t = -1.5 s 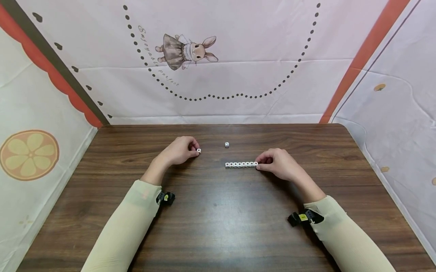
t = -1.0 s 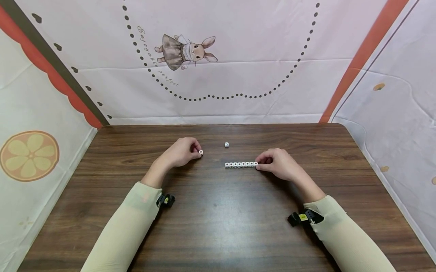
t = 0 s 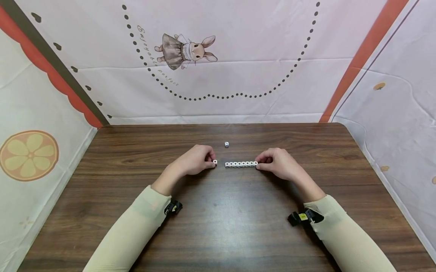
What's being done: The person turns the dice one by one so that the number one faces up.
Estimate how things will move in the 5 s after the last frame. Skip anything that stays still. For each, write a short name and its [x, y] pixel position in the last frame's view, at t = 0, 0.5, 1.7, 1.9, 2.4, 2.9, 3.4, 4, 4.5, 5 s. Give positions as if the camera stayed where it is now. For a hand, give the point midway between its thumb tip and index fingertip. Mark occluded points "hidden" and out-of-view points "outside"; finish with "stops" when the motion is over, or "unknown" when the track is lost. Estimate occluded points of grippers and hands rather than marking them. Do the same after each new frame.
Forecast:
small white die: [227, 144] [227, 144] [227, 144] [227, 144] [227, 144] [227, 144] [227, 144] [219, 145] [208, 145] [201, 148]
left hand: [211, 163] [217, 166] [220, 167] [220, 167] [219, 156] [222, 144] [227, 145] [218, 146] [206, 146] [198, 149]

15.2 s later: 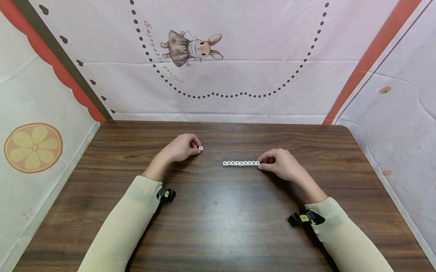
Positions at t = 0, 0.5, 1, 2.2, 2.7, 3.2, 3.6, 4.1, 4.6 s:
small white die: [201, 148] [201, 149] [205, 153] [218, 162] stops
left hand: [197, 150] [197, 151] [201, 155] [214, 163] [217, 165] stops

